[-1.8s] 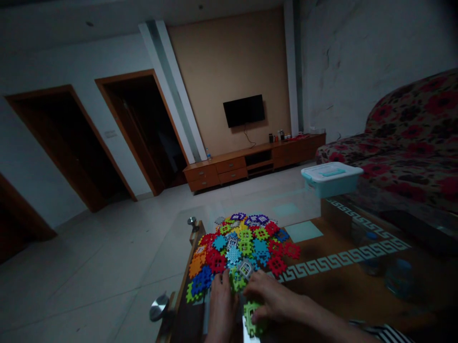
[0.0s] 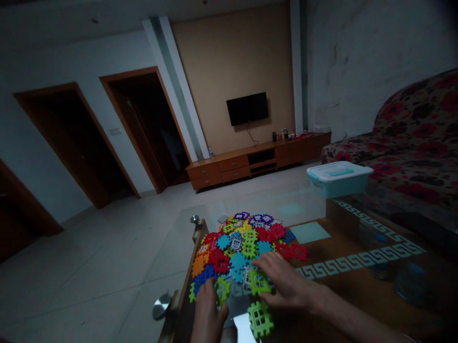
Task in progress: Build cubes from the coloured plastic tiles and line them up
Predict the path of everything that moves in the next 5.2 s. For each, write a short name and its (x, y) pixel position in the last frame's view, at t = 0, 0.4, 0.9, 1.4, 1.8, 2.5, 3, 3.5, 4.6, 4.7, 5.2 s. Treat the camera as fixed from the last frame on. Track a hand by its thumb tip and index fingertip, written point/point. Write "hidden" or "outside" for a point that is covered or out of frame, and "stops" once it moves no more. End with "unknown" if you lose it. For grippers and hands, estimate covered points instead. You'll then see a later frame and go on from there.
green plastic tile: (222, 290) (245, 295) hidden hidden hidden hidden hidden hidden hidden hidden hidden
green plastic tile: (192, 293) (192, 293) (192, 293) (195, 290) (197, 288) (259, 304) hidden hidden hidden hidden hidden
green plastic tile: (249, 246) (249, 246) (247, 247) (251, 247) (252, 274) hidden hidden hidden hidden hidden hidden
left hand: (219, 302)/(218, 281) (241, 315)/(243, 284) (228, 298)/(232, 279) unknown
right hand: (265, 293)/(252, 268) (268, 313)/(255, 286) (253, 257)/(246, 241) (258, 249)/(249, 243) (257, 270)/(251, 262) (270, 272)/(265, 270) (258, 260)/(253, 243) (269, 257)/(260, 244) (260, 262)/(256, 248) (261, 261)/(256, 250) (260, 257)/(257, 253)

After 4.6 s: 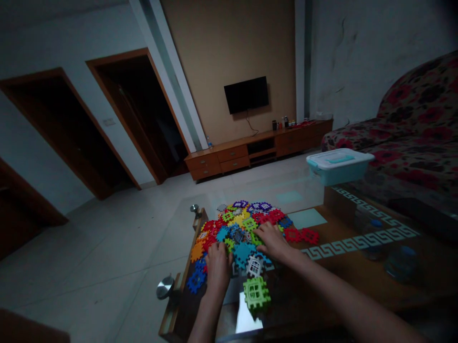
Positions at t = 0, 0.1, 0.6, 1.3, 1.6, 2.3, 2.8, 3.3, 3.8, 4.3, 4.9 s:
green plastic tile: (229, 245) (229, 245) (228, 250) (234, 253) hidden hidden hidden hidden hidden hidden hidden
green plastic tile: hidden hidden hidden hidden hidden hidden hidden hidden (270, 231) (265, 239) (265, 240)
left hand: (227, 253)/(227, 253) (228, 251)/(228, 253) (227, 258)/(226, 249) (236, 263)/(231, 242) (254, 320)/(262, 278) (263, 320)/(251, 265) (228, 246)/(225, 239) (228, 219)/(229, 212) (223, 214)/(225, 217) (215, 243)/(214, 236) (236, 256)/(243, 246)
right hand: (257, 247)/(253, 234) (258, 246)/(253, 236) (257, 243)/(254, 239) (252, 273)/(251, 267) (260, 235)/(248, 224) (259, 242)/(244, 233) (245, 324)/(235, 283) (278, 239)/(273, 233) (284, 234)/(276, 229) (276, 246)/(269, 242) (272, 253)/(264, 237)

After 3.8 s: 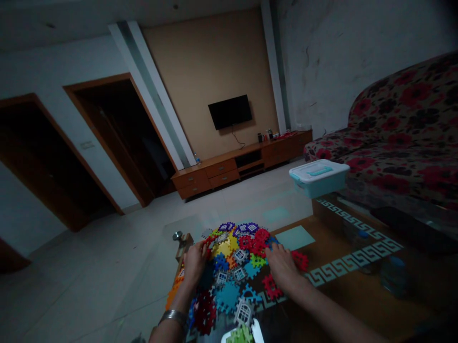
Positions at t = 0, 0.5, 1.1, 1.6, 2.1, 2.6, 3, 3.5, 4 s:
green plastic tile: (258, 261) (254, 272) (254, 272) (247, 281) outside outside hidden hidden hidden
green plastic tile: hidden (221, 290) (227, 286) (201, 293) (200, 293) (201, 296) (232, 332) hidden hidden
left hand: (206, 245)/(209, 248) (194, 287)/(195, 276) (220, 301)/(229, 285) (199, 299)/(197, 284) (200, 301)/(196, 282) (205, 301)/(199, 282) outside/(235, 317) (226, 296)/(226, 280) (218, 233)/(217, 230)
right hand: (272, 263)/(265, 257) (265, 280)/(257, 274) (262, 289)/(252, 269) (251, 312)/(239, 272) outside/(225, 340) outside/(225, 337) (264, 278)/(258, 273) (267, 269)/(263, 265) (264, 280)/(261, 266)

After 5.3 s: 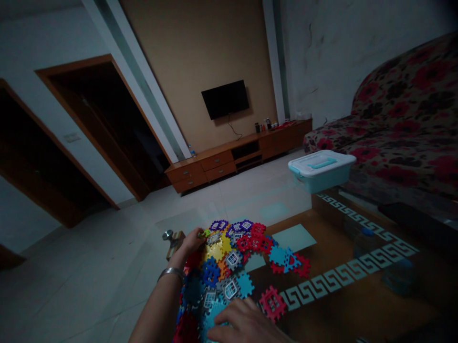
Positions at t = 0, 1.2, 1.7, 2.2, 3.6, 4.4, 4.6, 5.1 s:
left hand: (202, 239)/(204, 235) outside/(231, 324) outside/(238, 338) outside/(233, 329) outside outside/(229, 342) outside outside/(222, 326)
right hand: outside/(207, 337) (263, 336)/(247, 330) unknown

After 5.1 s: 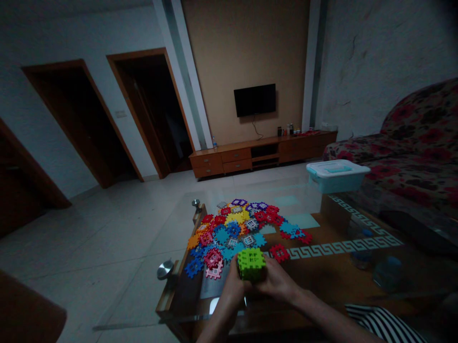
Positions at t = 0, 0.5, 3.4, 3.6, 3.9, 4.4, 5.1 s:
stack of green tiles: (251, 264) (257, 258) hidden (318, 195) stops
left hand: (249, 289)/(242, 254) (262, 265)/(241, 243) unknown
right hand: (250, 287)/(241, 264) (247, 272)/(241, 263) unknown

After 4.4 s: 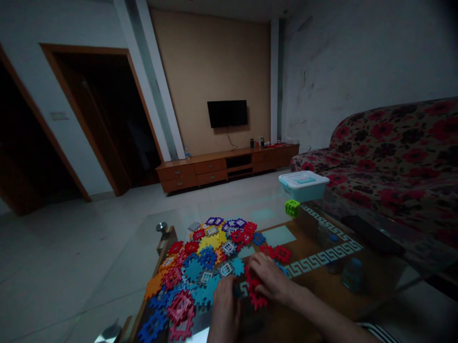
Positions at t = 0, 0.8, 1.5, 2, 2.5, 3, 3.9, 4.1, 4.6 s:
pink window tile: (174, 277) (175, 276) (244, 308) (246, 335) stops
red plastic tile: hidden hidden (172, 317) (171, 310) (170, 303) (242, 314) (243, 316) hidden hidden
red plastic tile: hidden hidden (253, 233) (250, 236) (257, 295) hidden hidden hidden hidden
red plastic tile: (282, 254) (282, 254) (282, 254) (282, 254) (282, 254) (280, 252) (260, 304) (260, 304) hidden
left hand: (235, 300)/(237, 279) (173, 278)/(172, 269) (236, 321)/(235, 283) (177, 311)/(176, 292) (181, 301)/(178, 286) (244, 327)/(241, 305) (238, 339)/(243, 307) (236, 322)/(244, 308) (200, 313)/(209, 306)

